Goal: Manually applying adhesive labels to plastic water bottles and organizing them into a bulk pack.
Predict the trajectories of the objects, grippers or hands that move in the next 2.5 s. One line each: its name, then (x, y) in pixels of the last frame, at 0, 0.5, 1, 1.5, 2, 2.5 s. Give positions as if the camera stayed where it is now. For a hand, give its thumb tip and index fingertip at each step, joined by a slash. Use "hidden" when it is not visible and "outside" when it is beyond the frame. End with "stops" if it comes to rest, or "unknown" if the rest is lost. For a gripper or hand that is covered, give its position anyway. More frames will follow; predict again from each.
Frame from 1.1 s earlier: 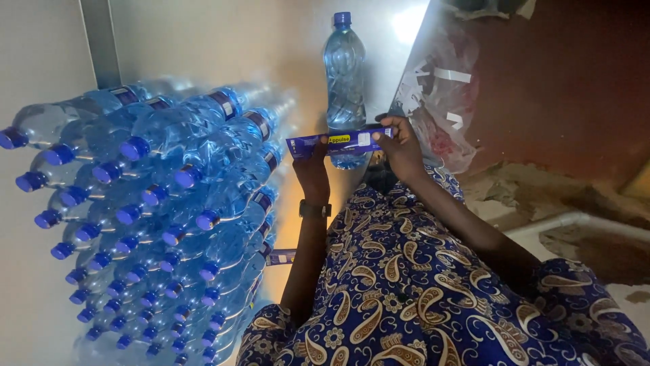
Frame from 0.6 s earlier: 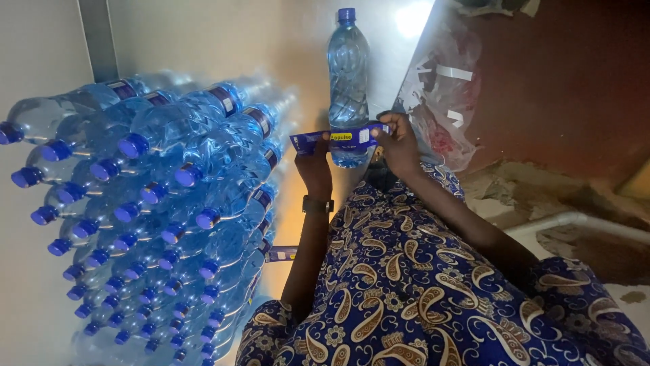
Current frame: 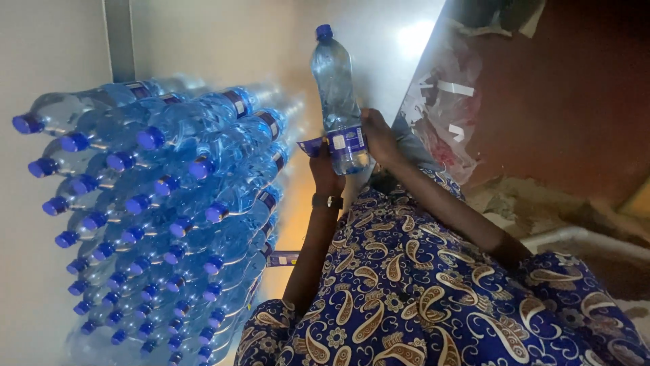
clear water bottle with blue cap: (338, 100) (346, 99) (355, 103) (348, 115) (311, 175) (305, 165)
purple adhesive label: (339, 141) (342, 142) (353, 155) (340, 183) hidden hidden
purple adhesive label: (283, 258) (283, 258) (283, 258) (283, 258) (283, 258) (292, 247)
left hand: (330, 141)/(328, 140) (327, 135)/(326, 133) (331, 143)/(326, 142) (359, 187)/(312, 159) (326, 181)/(297, 178) (296, 234)/(292, 241)
right hand: (363, 113)/(358, 114) (326, 97)/(345, 75) (362, 77)/(332, 83) (334, 151)/(343, 110) (305, 204)/(285, 165) (328, 176)/(331, 147)

